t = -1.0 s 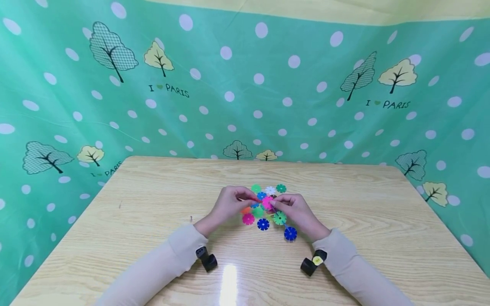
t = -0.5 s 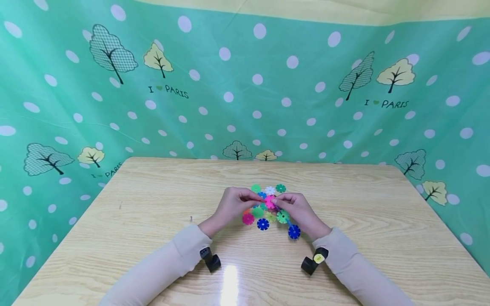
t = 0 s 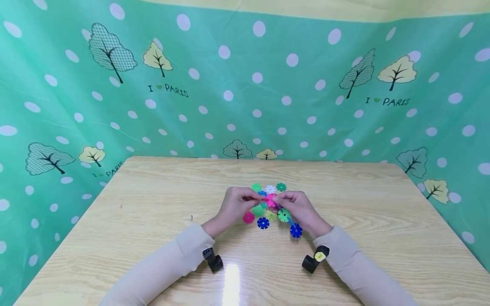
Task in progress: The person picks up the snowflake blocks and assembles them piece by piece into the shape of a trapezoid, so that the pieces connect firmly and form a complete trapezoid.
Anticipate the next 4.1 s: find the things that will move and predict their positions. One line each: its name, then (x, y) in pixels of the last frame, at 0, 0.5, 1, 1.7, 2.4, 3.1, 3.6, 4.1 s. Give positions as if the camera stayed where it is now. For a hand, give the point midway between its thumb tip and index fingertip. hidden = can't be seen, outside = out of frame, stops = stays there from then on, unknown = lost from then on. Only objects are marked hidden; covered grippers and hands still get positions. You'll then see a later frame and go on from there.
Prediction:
orange snowflake block: (246, 210) (246, 210) (245, 208) (241, 206) (244, 198) (253, 195) (257, 195) (260, 197)
left hand: (259, 202) (246, 202) (240, 208) (240, 209) (241, 196) (250, 194) (254, 194) (257, 196)

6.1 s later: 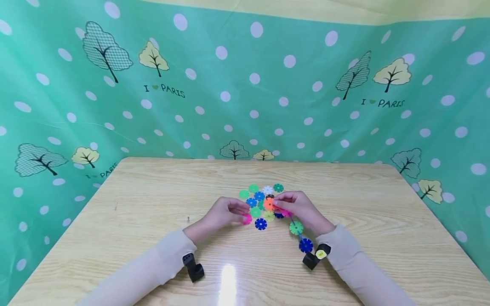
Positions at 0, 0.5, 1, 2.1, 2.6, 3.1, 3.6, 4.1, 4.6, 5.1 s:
pink snowflake block: (246, 219) (245, 219) (245, 220) (251, 206) (257, 204) (258, 204) (260, 205) stops
left hand: (244, 215) (242, 219) (242, 221) (246, 209) (252, 207) (253, 207) (256, 208) (257, 209) (255, 205) (242, 194)

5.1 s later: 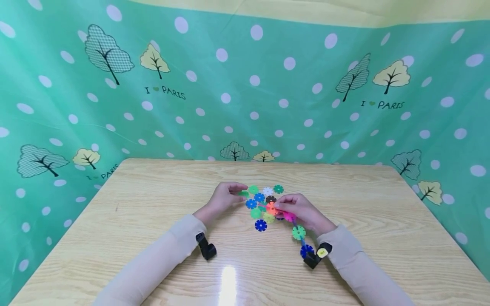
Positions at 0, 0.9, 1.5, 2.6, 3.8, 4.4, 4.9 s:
multicolored snowflake block chain: (299, 233) (300, 233) (300, 232) hidden (300, 232) (293, 238) (287, 261)
red snowflake block: (280, 212) (281, 212) (281, 212) hidden (283, 213) (277, 215) (284, 230)
orange snowflake block: (272, 208) (273, 208) (274, 208) hidden (275, 208) (271, 210) (277, 221)
pink snowflake block: (263, 206) (265, 205) (265, 205) hidden (266, 206) (263, 205) (271, 213)
light green snowflake block: (244, 194) (243, 197) (239, 200) (253, 202) (257, 203) (255, 201) (265, 206)
left hand: (242, 195) (240, 198) (235, 200) (247, 201) (251, 205) (249, 199) (260, 203)

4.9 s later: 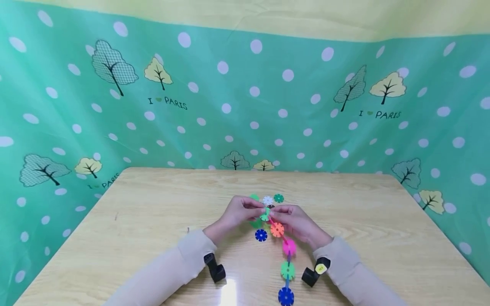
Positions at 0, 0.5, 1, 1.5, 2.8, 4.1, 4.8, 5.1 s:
multicolored snowflake block chain: (288, 270) (294, 270) (295, 269) (297, 270) (276, 272) (234, 256) (229, 256) (229, 257)
red snowflake block: (284, 238) (289, 238) (290, 237) (293, 239) (282, 241) (259, 246) (254, 248) (256, 249)
orange snowflake block: (277, 229) (283, 229) (283, 229) (285, 229) (277, 231) (262, 236) (261, 240) (262, 241)
pink snowflake block: (271, 221) (276, 221) (276, 221) (279, 221) (274, 221) (266, 227) (266, 232) hidden
light green snowflake block: (265, 214) (269, 215) (269, 215) (273, 214) (269, 213) (271, 219) (271, 224) (271, 225)
blue snowflake block: (251, 212) (251, 212) (252, 213) (250, 213) (262, 221) (263, 221) (263, 225) (263, 226)
left hand: (260, 211) (246, 204) (249, 212) (248, 215) (258, 225) (258, 226) (258, 230) (260, 231)
right hand: (265, 216) (270, 218) (270, 217) (273, 217) (270, 216) (271, 220) (269, 225) (269, 225)

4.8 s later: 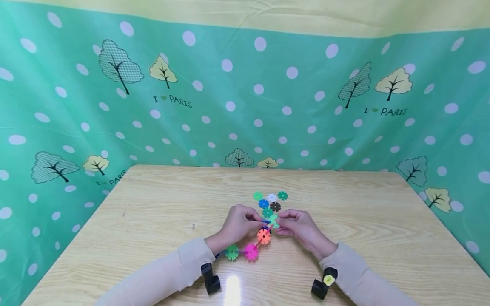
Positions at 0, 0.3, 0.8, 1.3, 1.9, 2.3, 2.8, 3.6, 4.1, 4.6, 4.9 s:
multicolored snowflake block chain: (233, 252) (233, 253) (232, 254) (234, 254) (235, 253) (239, 257) (240, 260) (239, 261) (238, 260) (237, 259) (237, 255)
red snowflake block: (258, 245) (259, 246) (259, 248) (261, 247) (263, 249) (266, 253) (268, 254) (267, 255) (267, 254) (265, 252) (264, 249)
orange snowflake block: (264, 236) (265, 237) (265, 241) (267, 241) (269, 243) (272, 245) (274, 247) (273, 246) (273, 246) (271, 245) (270, 243)
pink snowflake block: (269, 229) hidden hidden hidden hidden (278, 238) (280, 240) (280, 240) (278, 239) stops
light green snowflake block: (274, 221) (275, 222) (277, 225) (278, 224) (281, 225) stops
blue snowflake block: (266, 222) (267, 223) (270, 226) (271, 227) (270, 231) (274, 231) (276, 233) (275, 233) (274, 233) (273, 230) (273, 229)
light green snowflake block: (258, 196) (258, 196) (258, 196) (258, 196) (258, 196) (258, 196) (258, 196) (250, 198) (243, 203) (253, 212) (261, 223)
left hand: (262, 227) (263, 228) (265, 229) (266, 230) (261, 226) (253, 204) (254, 196) (249, 201) (240, 204) (248, 213) (255, 225)
right hand: (273, 222) (273, 223) (275, 227) (269, 230) (270, 233) (272, 236) (274, 236) (273, 236) (272, 236) stops

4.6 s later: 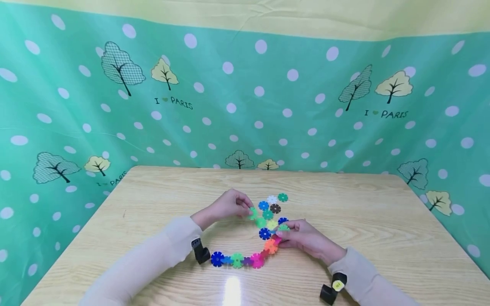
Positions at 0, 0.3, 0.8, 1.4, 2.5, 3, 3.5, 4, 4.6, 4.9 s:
multicolored snowflake block chain: (237, 260) (237, 256) (235, 256) (234, 254) (234, 256) (236, 256) (237, 258) (242, 262) (247, 265) (247, 266)
red snowflake block: (265, 253) (264, 250) (262, 251) (260, 252) (262, 254) (263, 251) (264, 256) (270, 259) (274, 263) (274, 262)
orange snowflake block: (271, 247) (270, 245) (268, 245) (268, 246) (269, 248) (270, 244) (272, 250) (277, 251) (281, 256) (281, 254)
pink snowflake block: (277, 240) (277, 239) (276, 240) (275, 242) (277, 244) (277, 240) (280, 246) (285, 247) stops
light green snowflake block: (283, 229) (283, 228) (283, 230) (283, 232) (285, 233) (285, 229) (289, 243) (293, 243) stops
blue snowflake block: (273, 232) (273, 230) (272, 231) (272, 233) (275, 235) (275, 230) (278, 239) (283, 240) stops
light green snowflake block: (253, 213) (261, 225) (262, 230) (264, 230) (268, 235) (267, 231) (269, 236) (272, 238) stops
left hand: (248, 214) (255, 227) (256, 234) (258, 233) (263, 236) (259, 232) (263, 235) (253, 219) (255, 222) (256, 223)

